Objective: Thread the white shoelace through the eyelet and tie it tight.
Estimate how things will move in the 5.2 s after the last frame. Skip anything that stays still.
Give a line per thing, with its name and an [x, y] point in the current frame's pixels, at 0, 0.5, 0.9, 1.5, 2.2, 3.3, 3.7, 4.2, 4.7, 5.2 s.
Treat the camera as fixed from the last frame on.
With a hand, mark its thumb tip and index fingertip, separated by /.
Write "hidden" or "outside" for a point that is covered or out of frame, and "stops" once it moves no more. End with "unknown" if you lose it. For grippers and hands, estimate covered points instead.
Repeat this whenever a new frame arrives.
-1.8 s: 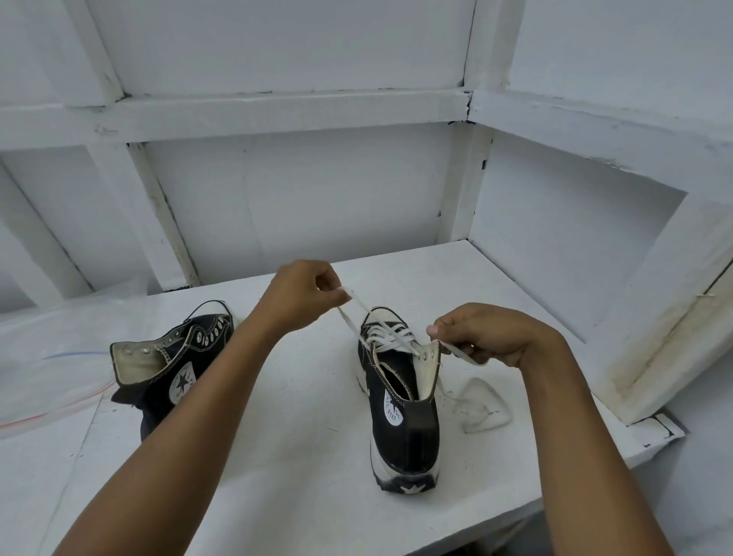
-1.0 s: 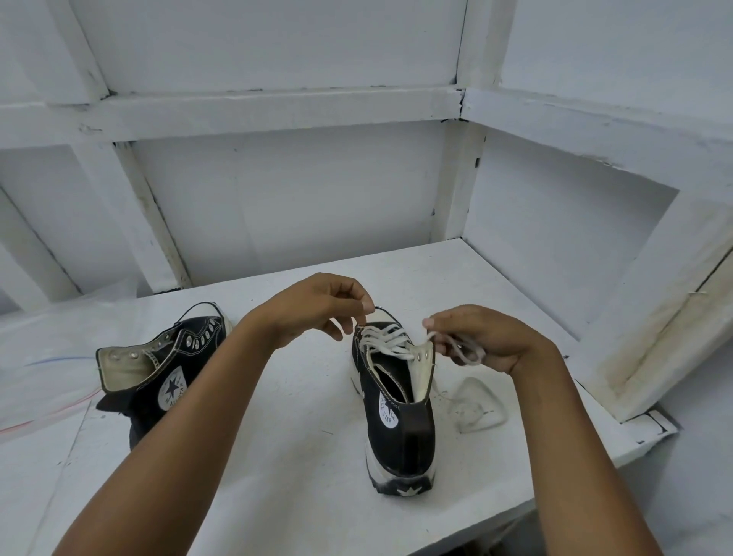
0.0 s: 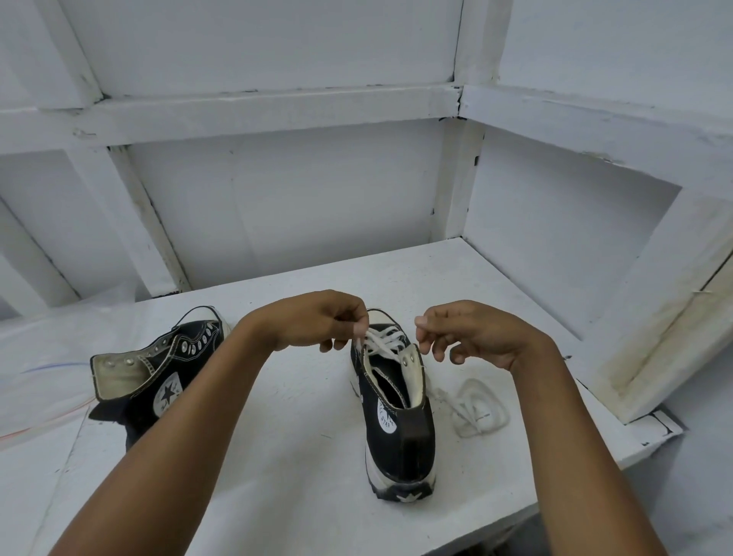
white shoelace: [387, 347] [383, 345] [382, 345] [382, 342] [392, 345] [422, 355] [416, 361] [413, 359] [407, 355] [398, 352]
left hand: [361, 330]/[360, 336] [355, 360]/[357, 355] [358, 356]/[362, 354] [360, 345]/[352, 339] [377, 346]/[383, 331] [385, 352]/[396, 351] [384, 349]/[399, 351] [384, 352]/[394, 350] [382, 351]/[388, 348] [375, 344]/[387, 344]
right hand: [413, 321]/[420, 341] [414, 357]/[410, 366] [416, 364]/[409, 371] [415, 371]/[405, 373] [405, 359]/[407, 369] [432, 355]/[433, 350] [411, 360]/[423, 373] [422, 365]/[421, 358] [421, 357]/[425, 371] [411, 358]/[408, 357]

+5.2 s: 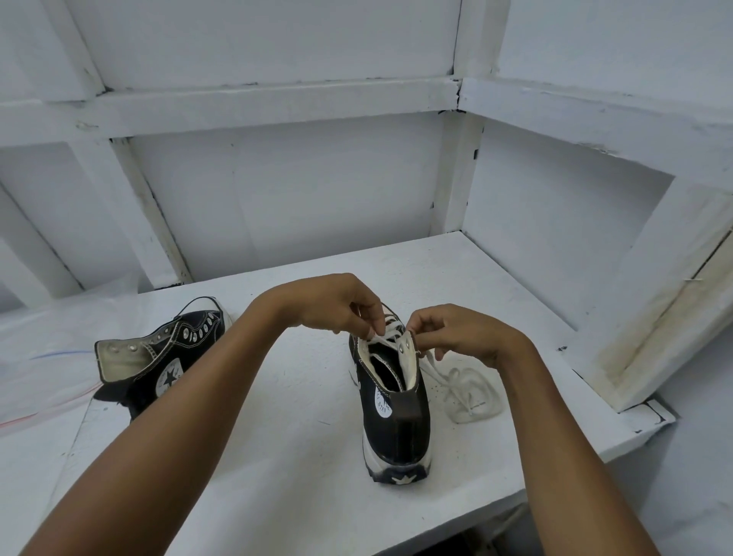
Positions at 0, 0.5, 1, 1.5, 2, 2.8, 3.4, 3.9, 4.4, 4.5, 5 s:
white shoelace: [395, 340] [409, 345] [384, 332] [418, 316] [403, 245] [412, 322] [374, 336] [371, 334] [368, 335] stops
left hand: [372, 332]/[384, 332] [389, 336]/[387, 344] [379, 305]/[380, 304] [399, 294]/[401, 306] [429, 163]/[409, 195] [376, 281]/[349, 288] [357, 347]/[360, 357] [355, 345]/[360, 359] [358, 342]/[361, 359] [359, 337]/[360, 358] [348, 355]/[355, 365]
right hand: [407, 347]/[405, 346] [411, 348]/[409, 357] [405, 344]/[404, 348] [425, 283]/[447, 299] [466, 187]/[488, 212] [412, 256]/[414, 260] [380, 336]/[383, 339] [388, 338]/[394, 335] [383, 337]/[390, 331] [381, 338]/[385, 337] [377, 333]/[375, 339]

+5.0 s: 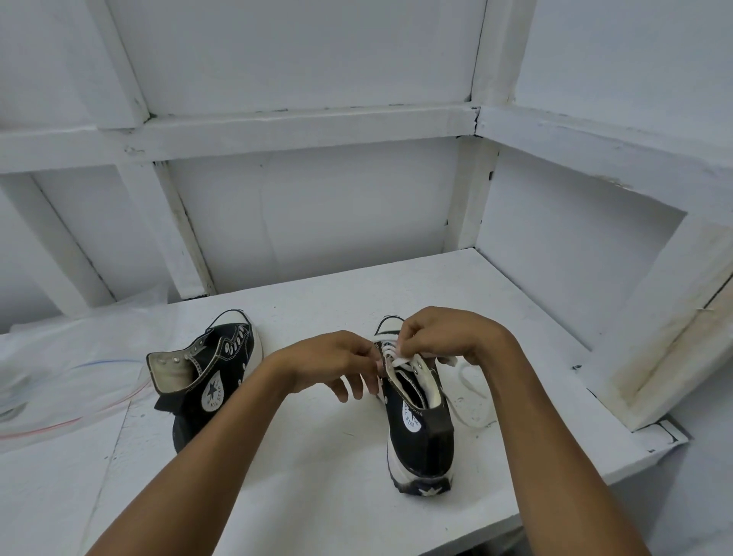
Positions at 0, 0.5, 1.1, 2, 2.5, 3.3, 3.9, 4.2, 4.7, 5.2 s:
white shoelace: [394, 358] [392, 344] [391, 346] [378, 360] [370, 363] [367, 289] [350, 284] [340, 330] [387, 361] [372, 372]
left hand: [375, 370]/[382, 380] [344, 304]/[330, 314] [340, 306]/[338, 321] [373, 317]/[367, 337] [360, 338]/[354, 348] [366, 226]/[348, 241] [289, 133]/[296, 159] [332, 194]/[342, 187] [405, 346]/[409, 342] [416, 358]/[422, 351]
right hand: [402, 350]/[400, 356] [391, 308]/[395, 323] [402, 288]/[403, 307] [437, 362]/[431, 357] [424, 355]/[426, 356] [375, 273]/[363, 292] [371, 322]/[377, 330] [384, 330]/[397, 327] [437, 361]/[441, 371] [444, 362]/[442, 373]

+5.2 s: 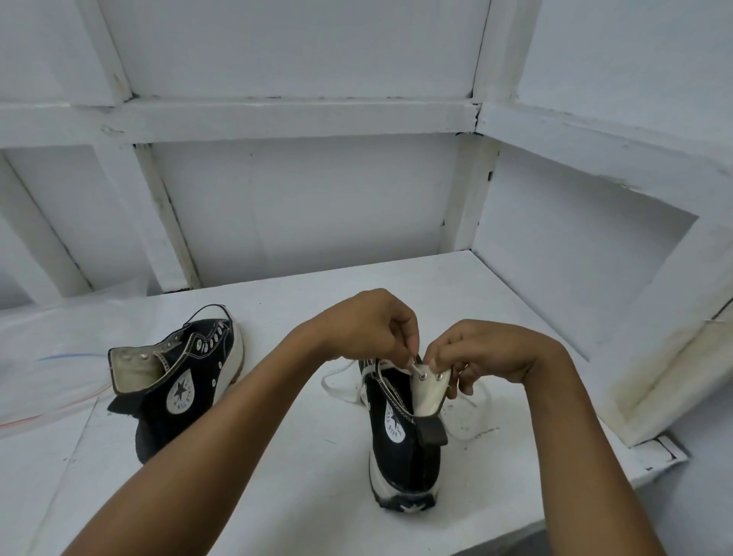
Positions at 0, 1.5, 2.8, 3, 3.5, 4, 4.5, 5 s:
white shoelace: [355, 376] [393, 351] [399, 357] [430, 341] [407, 258] [401, 352] [389, 359] [387, 360]
left hand: [404, 363]/[410, 355] [398, 308]/[395, 312] [396, 335]/[400, 332] [432, 322]/[428, 343] [405, 253]/[375, 264] [393, 337]/[364, 357] [373, 359]/[371, 375] [372, 355]/[370, 376]
right hand: [433, 368]/[431, 380] [466, 310]/[461, 314] [425, 355]/[424, 366] [445, 289]/[450, 310] [521, 212]/[540, 250] [412, 316]/[403, 303] [388, 352]/[391, 357] [385, 357]/[397, 361]

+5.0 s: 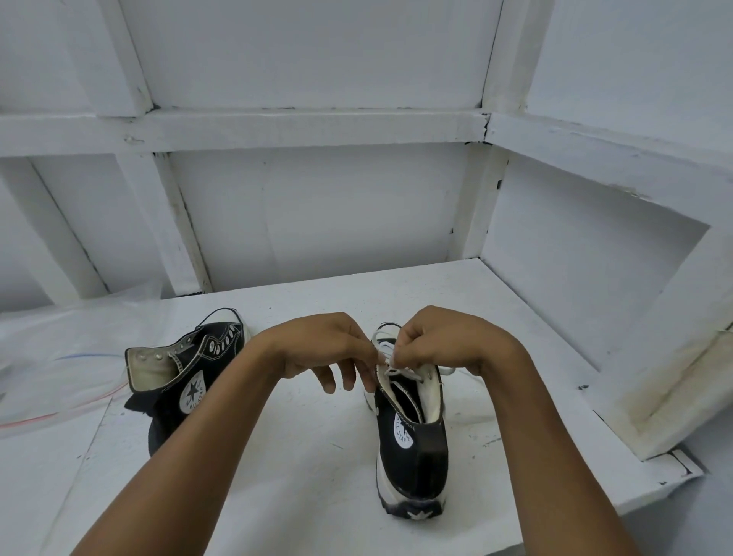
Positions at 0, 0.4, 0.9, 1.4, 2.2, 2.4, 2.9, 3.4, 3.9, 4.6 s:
white shoelace: [395, 366] [394, 358] [397, 357] [369, 372] [352, 283] [344, 287] [333, 371] [382, 375] [383, 372] [407, 358]
left hand: [380, 360]/[378, 381] [344, 336]/[348, 352] [359, 376]/[362, 385] [365, 339]/[358, 344] [337, 172]/[345, 195] [313, 123]/[313, 159] [368, 281]/[385, 283] [417, 358]/[419, 345] [420, 361]/[420, 350] [401, 324]/[400, 331]
right hand: [394, 362]/[405, 367] [376, 327]/[407, 361] [394, 328]/[413, 333] [422, 366]/[427, 365] [406, 293]/[416, 312] [408, 298]/[418, 316] [420, 368]/[441, 382] [440, 372]/[437, 389] [432, 369]/[432, 388] [449, 326]/[461, 338]

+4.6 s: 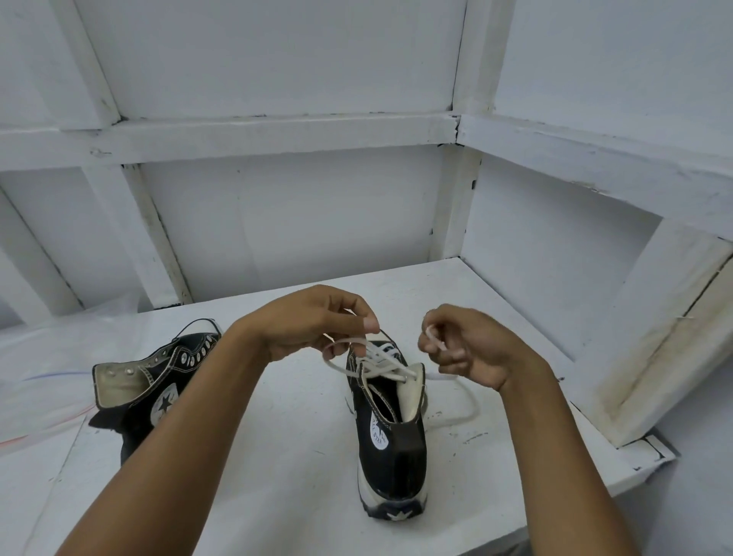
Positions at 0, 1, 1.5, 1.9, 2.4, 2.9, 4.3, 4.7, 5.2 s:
white shoelace: [381, 360] [382, 368] [428, 322] [392, 270] [383, 355] [373, 366] [362, 361] [358, 368] [350, 372]
left hand: [374, 326]/[374, 333] [360, 368]/[386, 345] [420, 313]/[423, 342] [387, 266]/[368, 282] [369, 333]/[346, 361] [360, 364]/[351, 382] [305, 320]/[296, 331] [334, 394]/[334, 401] [366, 345]/[339, 368]
right hand: [423, 326]/[434, 337] [406, 382]/[412, 394] [444, 252]/[444, 278] [473, 230]/[493, 257] [391, 326]/[380, 313] [371, 358]/[378, 365] [360, 302]/[379, 339] [370, 361]/[386, 344] [389, 368]/[400, 387]

